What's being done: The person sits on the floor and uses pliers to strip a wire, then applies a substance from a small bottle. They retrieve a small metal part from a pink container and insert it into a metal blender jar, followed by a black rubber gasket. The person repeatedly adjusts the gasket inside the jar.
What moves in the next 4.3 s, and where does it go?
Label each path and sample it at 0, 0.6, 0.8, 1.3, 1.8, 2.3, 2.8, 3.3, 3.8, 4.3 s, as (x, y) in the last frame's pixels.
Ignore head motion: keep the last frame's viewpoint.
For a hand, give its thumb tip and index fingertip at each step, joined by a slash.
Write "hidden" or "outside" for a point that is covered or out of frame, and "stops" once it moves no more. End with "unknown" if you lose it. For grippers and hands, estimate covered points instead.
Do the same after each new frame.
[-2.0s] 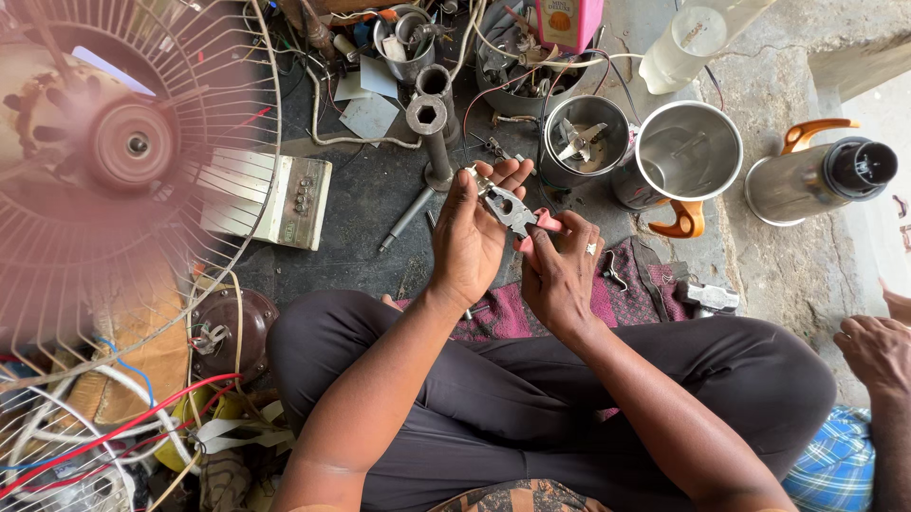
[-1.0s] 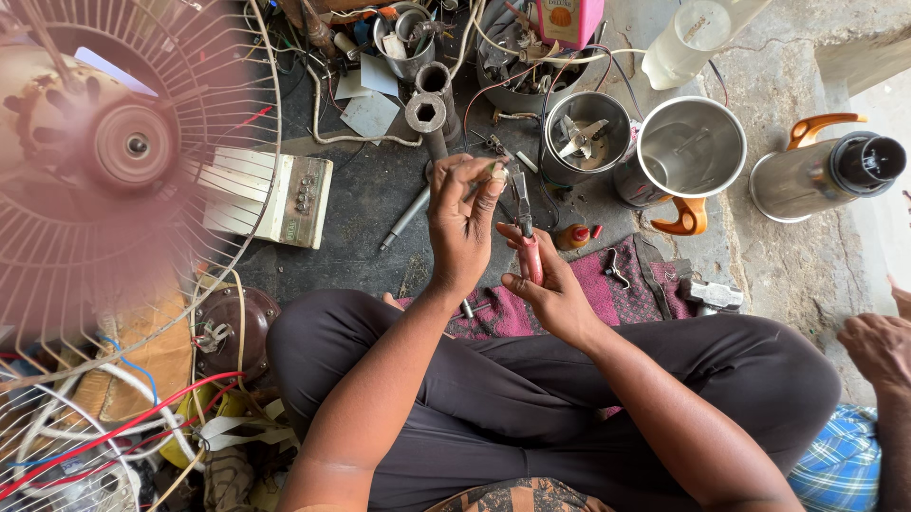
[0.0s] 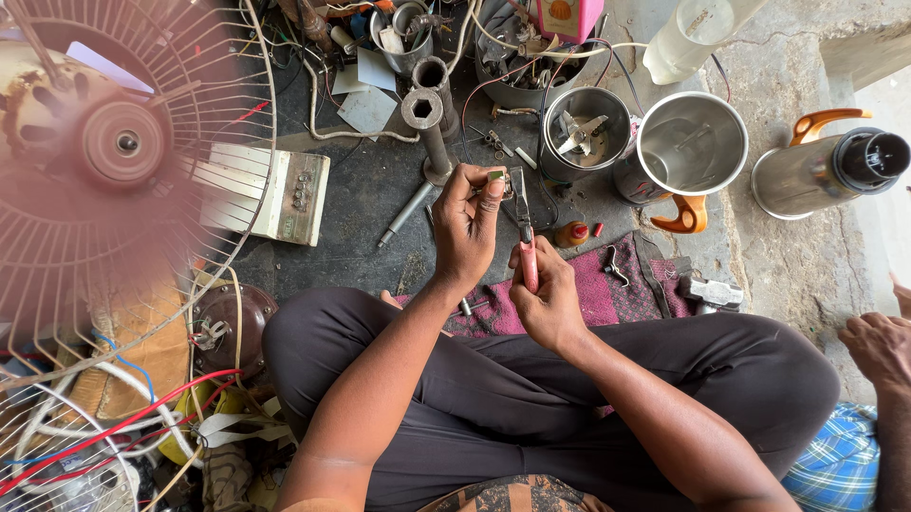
red-handled pliers: (525, 232) (525, 230) (511, 234) (516, 284) stops
metal blender blade with shaft: (501, 182) (506, 177) (467, 173) (469, 188) (487, 183) (442, 158) (478, 164) (463, 160) (468, 175) (500, 194)
steel blender jar with orange handle: (686, 149) (686, 149) (686, 149) (686, 149) (688, 161) (651, 160) (505, 205) stops
small oil bottle with red nozzle: (571, 233) (571, 233) (571, 233) (571, 233) (571, 233) (571, 233) (571, 233) (571, 233) (579, 220) (641, 182)
left hand: (497, 184)/(499, 180) (505, 179)/(506, 170) (465, 152)/(471, 154) (460, 149)/(474, 169) (471, 160)/(491, 155) (463, 159)/(454, 133) (480, 164)/(482, 146) (478, 167)/(475, 145) (489, 178)/(481, 148) (529, 206)/(516, 168)
right hand: (518, 283)/(516, 271) (513, 286)/(504, 259) (521, 292)/(502, 255) (538, 275)/(534, 252) (645, 197)/(654, 194) (632, 231)/(627, 227) (516, 254)/(518, 247) (616, 215)/(611, 194) (572, 228)/(589, 214) (638, 190)/(660, 176)

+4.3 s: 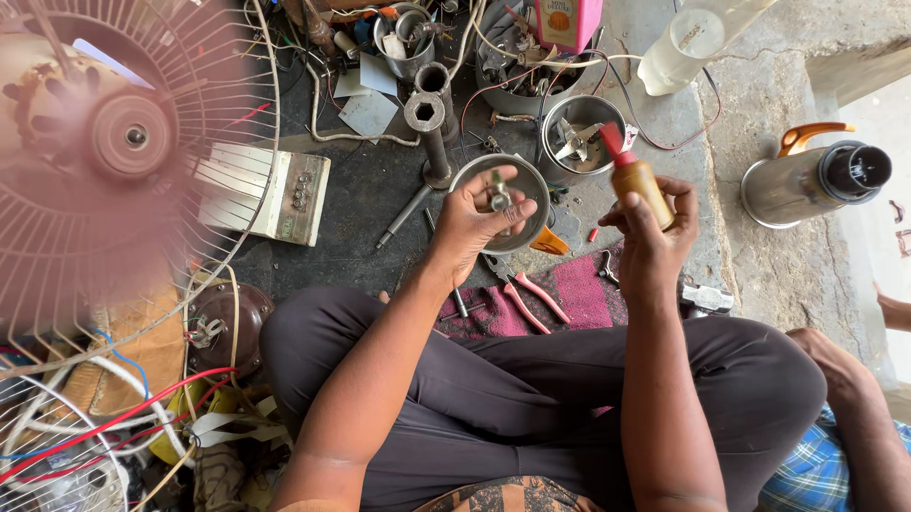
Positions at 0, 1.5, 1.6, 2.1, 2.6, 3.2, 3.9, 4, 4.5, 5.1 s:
metal blender blade with shaft: (500, 198) (504, 185) (505, 183) (509, 181) (506, 182) (505, 172) (501, 202) (498, 200) (513, 206) (520, 231)
steel blender jar with orange handle: (501, 203) (501, 203) (501, 203) (501, 203) (501, 203) (501, 203) (501, 203) (501, 203) (501, 203) (526, 226)
small oil bottle with red nozzle: (638, 188) (564, 232) (570, 228) (570, 234) (566, 233) (630, 203) (615, 221) (607, 224) stops
left hand: (528, 210)/(515, 173) (504, 177)/(502, 168) (504, 178)/(504, 169) (501, 177)/(503, 170) (494, 174)/(501, 170) (497, 173)/(500, 164) (498, 213)/(506, 178) (494, 210)/(505, 175) (504, 211)/(530, 158) (498, 216)/(508, 173)
right hand: (635, 196)/(655, 182) (545, 237)/(577, 212) (546, 236)/(578, 211) (544, 241)/(578, 215) (542, 241)/(576, 217) (618, 219)/(653, 193) (599, 220)/(646, 199) (611, 214)/(655, 188) (515, 215)/(519, 202) (531, 236)/(532, 235)

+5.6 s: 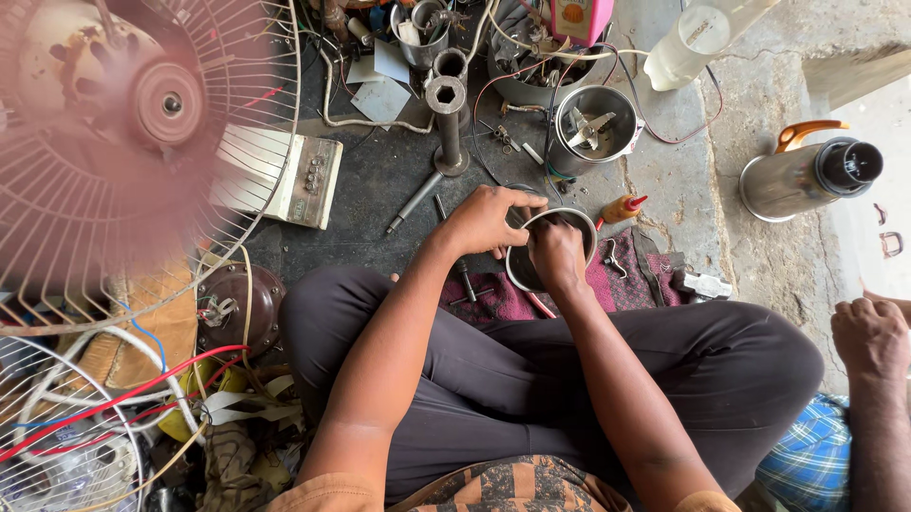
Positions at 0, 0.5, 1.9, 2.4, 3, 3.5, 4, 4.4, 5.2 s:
metal blender blade with shaft: hidden hidden hidden hidden (681, 153) (699, 136) (585, 144) (521, 125) (517, 118)
steel blender jar with orange handle: (551, 249) (550, 233) (556, 241) (555, 239) (522, 178) (531, 173) (553, 190) stops
pink plastic container: (581, 21) (581, 21) (581, 21) (581, 21) (581, 21) (581, 21) (581, 21) (581, 21) outside
left hand: (521, 237)/(544, 199) (536, 207)/(545, 188) (554, 216)/(559, 197) (547, 216)/(555, 189) (491, 146)/(489, 136) (499, 155)/(486, 137) (555, 167)/(555, 142) (499, 132)/(496, 116) (493, 108)/(508, 107)
right hand: (531, 235)/(532, 225) (523, 214)/(531, 213) (515, 225)/(519, 239) (516, 228)/(521, 229) (674, 164)/(655, 170) (700, 150)/(671, 137) (584, 159)/(577, 167) (524, 169)/(525, 122) (598, 51)/(600, 55)

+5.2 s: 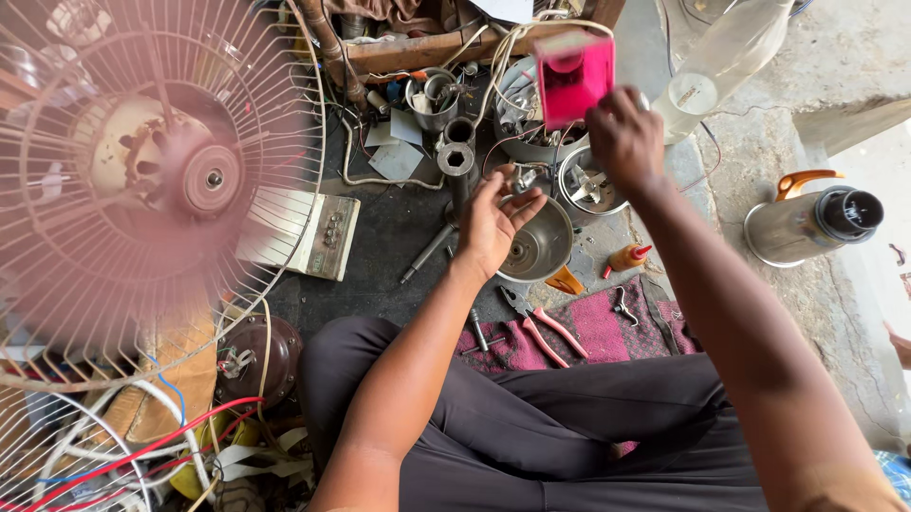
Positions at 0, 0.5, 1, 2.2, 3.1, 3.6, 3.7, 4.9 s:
metal blender blade with shaft: (521, 182) (499, 207) hidden hidden hidden hidden hidden (525, 223)
pink plastic container: (574, 80) (554, 176) (547, 190) (563, 228) (581, 226) (599, 219) (603, 215) (749, 174)
left hand: (498, 174)/(512, 172) (491, 194)/(489, 165) (449, 182)/(497, 159) (479, 185)/(512, 171) (529, 232)/(503, 181) (526, 226)/(522, 203) (535, 235)/(528, 200) (512, 199)/(536, 180)
right hand: (592, 120)/(594, 124) (596, 229)/(594, 239) (576, 240)/(576, 252) (531, 291)/(523, 263) (610, 225)/(584, 208) (692, 217)/(658, 187) (702, 215)/(668, 182) (789, 184)/(770, 187)

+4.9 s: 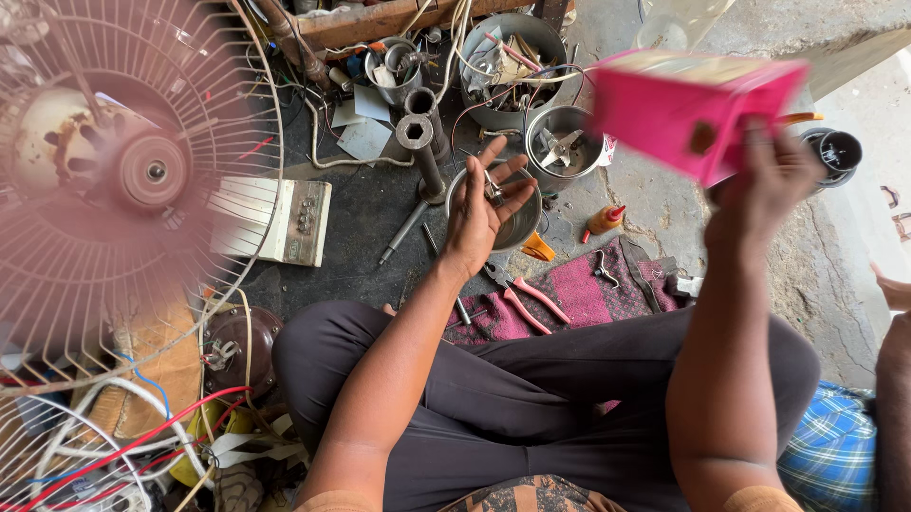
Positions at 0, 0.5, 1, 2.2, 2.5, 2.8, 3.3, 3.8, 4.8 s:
metal blender blade with shaft: (491, 189) (468, 189) (468, 188) (521, 190) (526, 193) (536, 199) (529, 205) (533, 203) (513, 180)
pink plastic container: (693, 111) (669, 167) stops
left hand: (474, 165)/(500, 144) (503, 193)/(451, 137) (501, 190)/(491, 169) (505, 187)/(514, 181) (510, 188)/(519, 187) (518, 193)/(526, 196) (519, 196)/(528, 207) (518, 198)/(528, 202) (493, 190)/(498, 160)
right hand: (750, 124)/(732, 130) (709, 163)/(705, 177) (626, 230)/(630, 236) (563, 240)/(562, 240) (571, 210)/(575, 207) (553, 208)/(563, 198) (541, 215)/(556, 204) (543, 219)/(553, 200) (539, 205)/(559, 187)

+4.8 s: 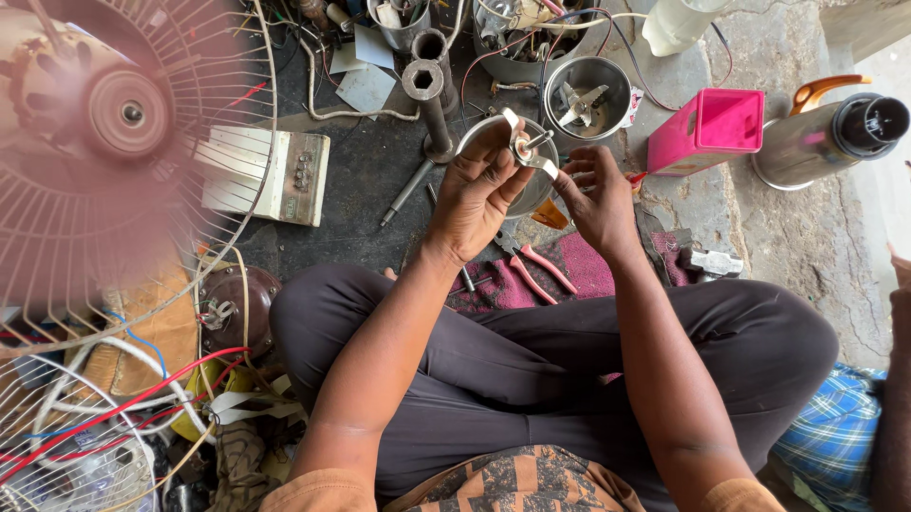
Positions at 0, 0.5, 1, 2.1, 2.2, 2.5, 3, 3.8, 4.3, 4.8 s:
metal blender blade with shaft: (525, 146) (527, 152) (501, 158) hidden hidden hidden hidden hidden hidden hidden
steel blender jar with orange handle: (507, 166) (506, 166) (519, 185) (483, 186) (483, 186) (483, 187) (488, 170) (518, 249) (520, 280) (513, 222)
left hand: (503, 157)/(509, 124) (513, 166)/(518, 139) (507, 167)/(502, 139) (490, 175)/(485, 162) (482, 173)/(482, 168) (481, 172)/(480, 170) (494, 172)/(502, 160) (537, 240)/(543, 225) (560, 270)/(566, 251) (533, 251)/(536, 226)
right hand: (550, 175)/(572, 156) (518, 201)/(548, 160) (544, 201)/(544, 161) (528, 226)/(533, 150) (529, 225)/(534, 150) (527, 220)/(532, 149) (502, 237)/(487, 181) (548, 293)/(597, 183) (534, 305)/(598, 211) (605, 154)/(567, 149)

